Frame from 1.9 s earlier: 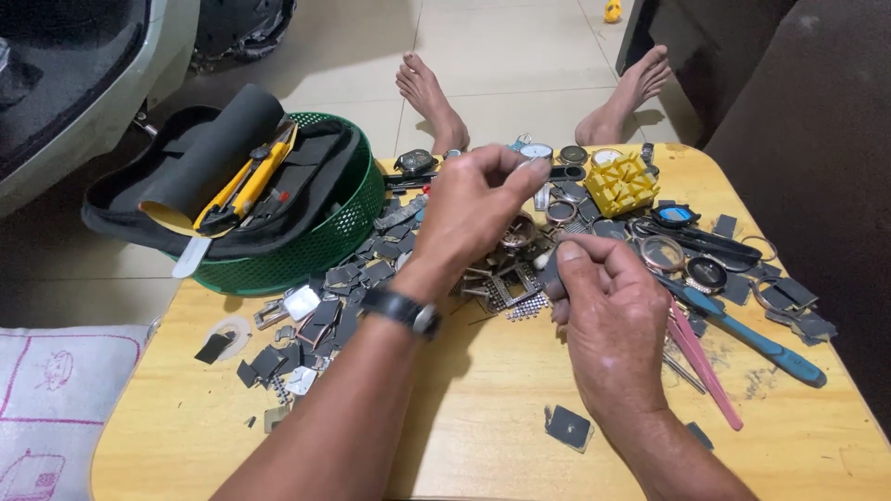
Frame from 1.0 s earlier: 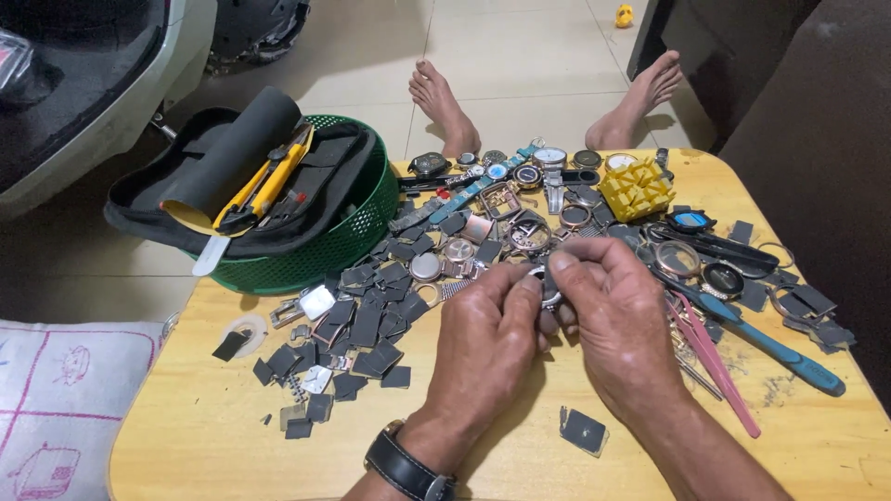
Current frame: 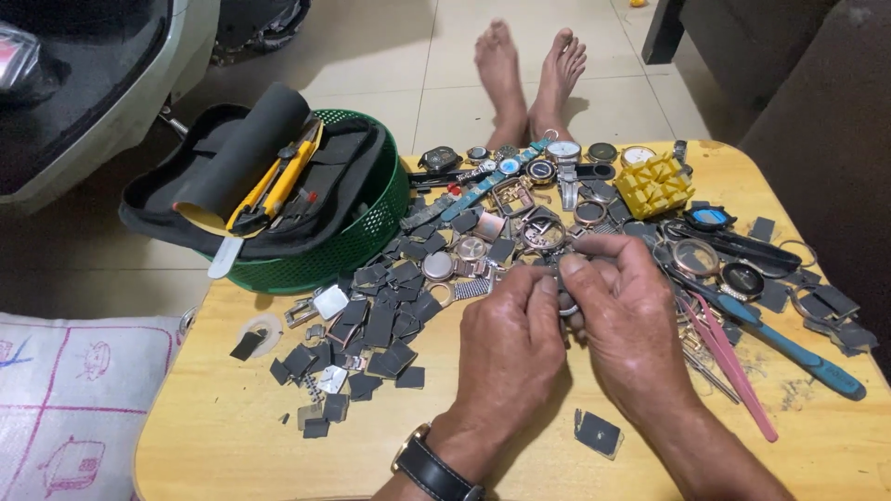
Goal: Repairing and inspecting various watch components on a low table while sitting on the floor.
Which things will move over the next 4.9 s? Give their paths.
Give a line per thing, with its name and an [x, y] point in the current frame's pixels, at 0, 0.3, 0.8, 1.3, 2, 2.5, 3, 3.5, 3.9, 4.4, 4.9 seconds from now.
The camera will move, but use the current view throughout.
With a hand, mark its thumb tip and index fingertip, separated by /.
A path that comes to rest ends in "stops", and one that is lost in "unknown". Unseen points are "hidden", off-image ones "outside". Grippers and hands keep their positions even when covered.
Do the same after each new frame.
silver watch with metal link band: [564, 295] [571, 292] [557, 283] [557, 276] [551, 276] [550, 275] [567, 286] [561, 277] [566, 287] stops
small dark gray sandpaper piece: [565, 292] [573, 288] [562, 308] [567, 280] [559, 295] [553, 302] [575, 271] stops
left hand: [553, 287]/[571, 293] [557, 288]/[572, 288] [544, 278]/[563, 282] [548, 285]/[553, 261] [544, 275]/[552, 279] [539, 279]/[558, 263] [554, 283]/[575, 281] [548, 276]/[561, 266] [553, 279]/[564, 284] stops
right hand: [569, 269]/[572, 243] [582, 270]/[582, 240] [567, 289]/[575, 242] [575, 276]/[578, 253] [568, 284]/[572, 256] [559, 293]/[570, 248] [580, 267]/[584, 250] stops

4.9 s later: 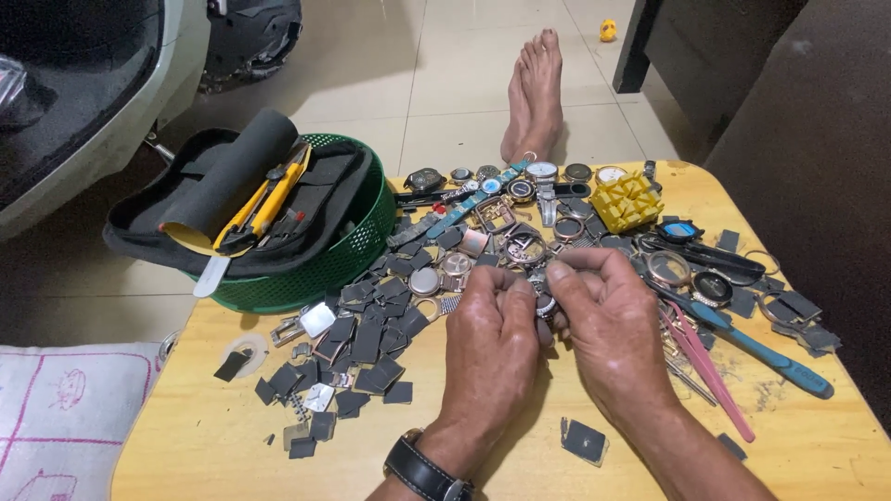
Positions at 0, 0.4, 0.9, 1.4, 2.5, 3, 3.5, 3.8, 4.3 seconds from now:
silver watch with metal link band: [542, 296] [536, 291] [540, 298] [541, 295] [551, 290] [540, 280] [541, 267] stops
small dark gray sandpaper piece: [548, 283] [536, 308] [540, 284] [544, 291] [548, 279] [542, 285] [545, 281] [541, 289] [538, 290]
left hand: [525, 287]/[537, 292] [519, 286]/[531, 291] [522, 289]/[540, 291] [531, 288]/[545, 286] [538, 280]/[545, 279] [515, 276]/[533, 265] [519, 256]/[536, 247] [517, 257]/[532, 248] [513, 260]/[529, 250]
right hand: [552, 280]/[557, 259] [544, 294]/[552, 259] [546, 281]/[545, 268] [552, 283]/[554, 256] [557, 258]/[564, 245] [547, 268]/[555, 248] [550, 256]/[558, 241] [543, 266]/[558, 238] [539, 263]/[554, 239]

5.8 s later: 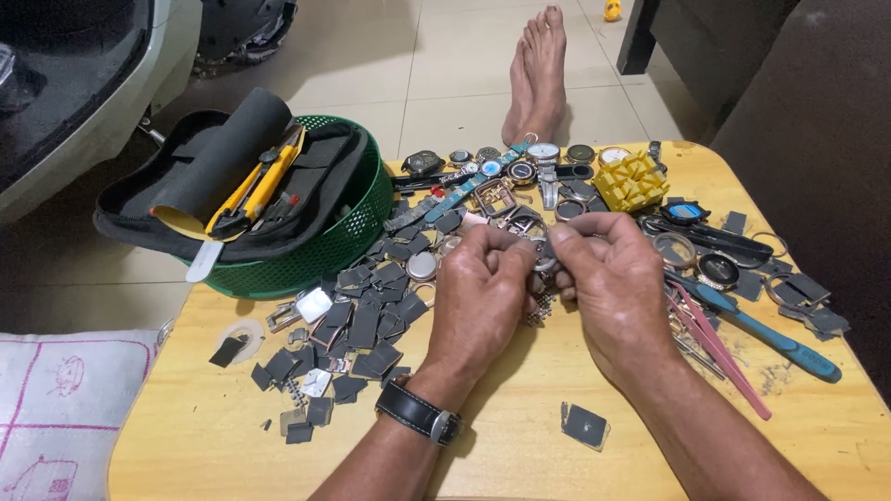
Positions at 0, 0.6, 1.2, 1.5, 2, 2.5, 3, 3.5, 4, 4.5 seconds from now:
silver watch with metal link band: [543, 257] [544, 257] [561, 270] [546, 263] [545, 263] [531, 252] [541, 258] [537, 259] [535, 254] [541, 258]
small dark gray sandpaper piece: [550, 246] [548, 246] [554, 244] [546, 256] [545, 255] [532, 274] [543, 260] [550, 252] [535, 266] [551, 258]
left hand: [521, 248]/[528, 250] [520, 249]/[537, 246] [533, 253]/[557, 255] [517, 247]/[535, 248] [519, 253]/[536, 254] [508, 244]/[517, 242] [518, 246]/[532, 246] [507, 246]/[519, 242] [514, 243]/[528, 242] [520, 242]/[539, 235]
right hand: [562, 231]/[573, 222] [563, 232]/[570, 221] [559, 223]/[568, 224] [553, 234]/[566, 218] [554, 236]/[567, 226] [537, 253]/[551, 226] [553, 238]/[563, 226] [555, 234]/[555, 230] [540, 249]/[561, 214] [557, 242]/[551, 226]

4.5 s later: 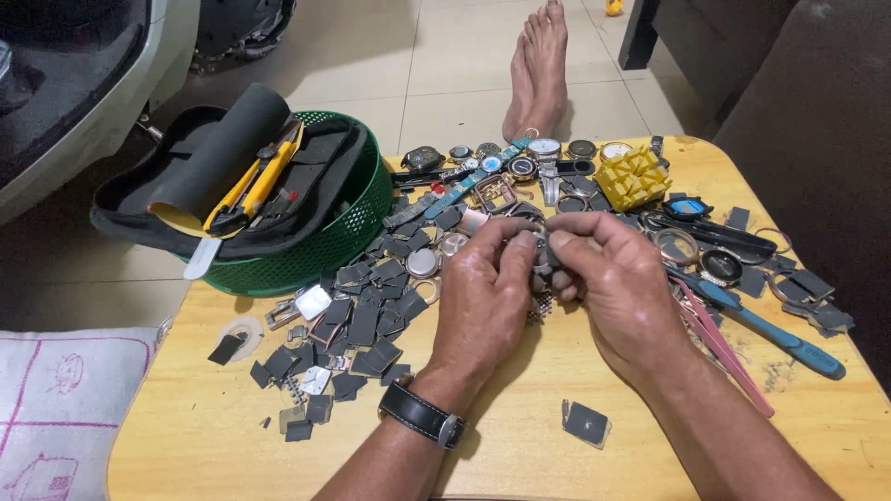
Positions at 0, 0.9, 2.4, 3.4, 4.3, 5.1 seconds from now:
small dark gray sandpaper piece: [551, 255] [544, 258] [545, 248] [541, 253] [528, 273] [533, 267]
left hand: [520, 239]/[540, 231] [508, 234]/[518, 230] [519, 236]/[542, 241] [515, 239]/[525, 247] [499, 234]/[518, 240] [499, 237]/[513, 237]
right hand: [558, 238]/[552, 222] [543, 242]/[545, 224] [551, 226]/[567, 220] [549, 233]/[563, 219] [531, 247]/[553, 223] [537, 240]/[554, 216]

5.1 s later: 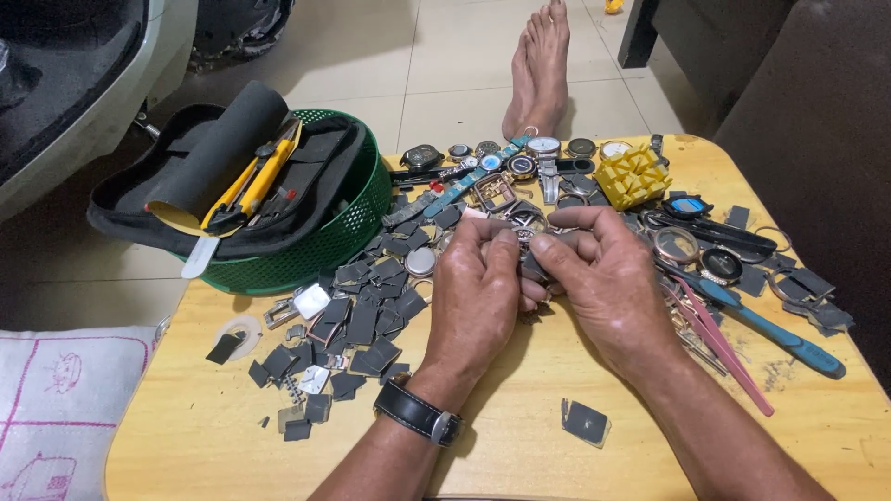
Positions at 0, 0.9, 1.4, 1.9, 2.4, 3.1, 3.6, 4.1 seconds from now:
silver watch with metal link band: [526, 250] [538, 258] [544, 260] [547, 259] [538, 256] [534, 257] [538, 260] [530, 252]
small dark gray sandpaper piece: [532, 266] [541, 251] [555, 253] [558, 246] [551, 264] [546, 262] [541, 256] [533, 273]
left hand: [497, 236]/[512, 236] [514, 242]/[536, 247] [521, 244]/[528, 225] [521, 243]/[533, 228] [512, 245]/[531, 241] [507, 242]/[527, 240] [512, 244]/[534, 243] [504, 241]/[523, 244]
right hand: [535, 239]/[553, 215] [553, 228]/[568, 220] [555, 228]/[569, 211] [563, 224]/[575, 215] [550, 242]/[541, 225] [550, 242]/[558, 222] [549, 237]/[561, 222] [538, 245]/[550, 219]

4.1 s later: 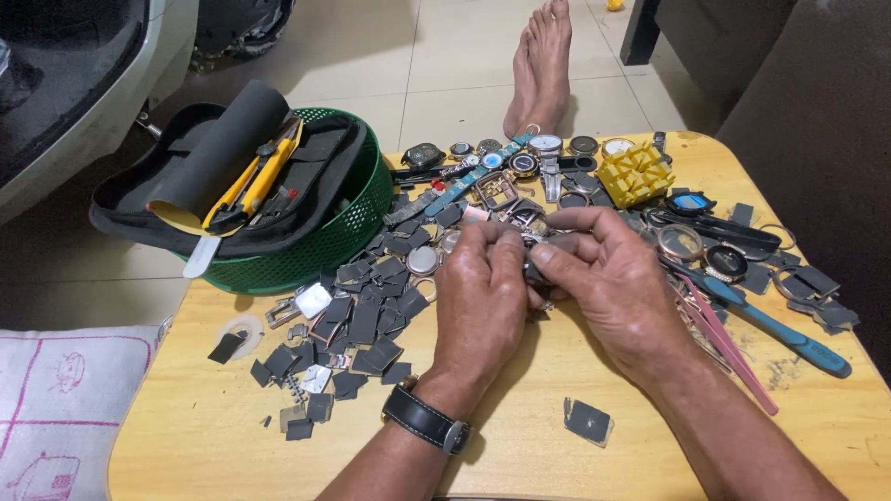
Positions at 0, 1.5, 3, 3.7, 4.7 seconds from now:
silver watch with metal link band: [532, 250] [546, 264] [546, 263] [544, 262] [537, 261]
small dark gray sandpaper piece: [535, 271] [553, 245] [552, 247] [549, 248] [540, 254]
right hand: [540, 243]/[552, 217] [560, 228]/[572, 220] [559, 232]/[571, 216] [558, 234]/[561, 226] [549, 242]/[551, 228]

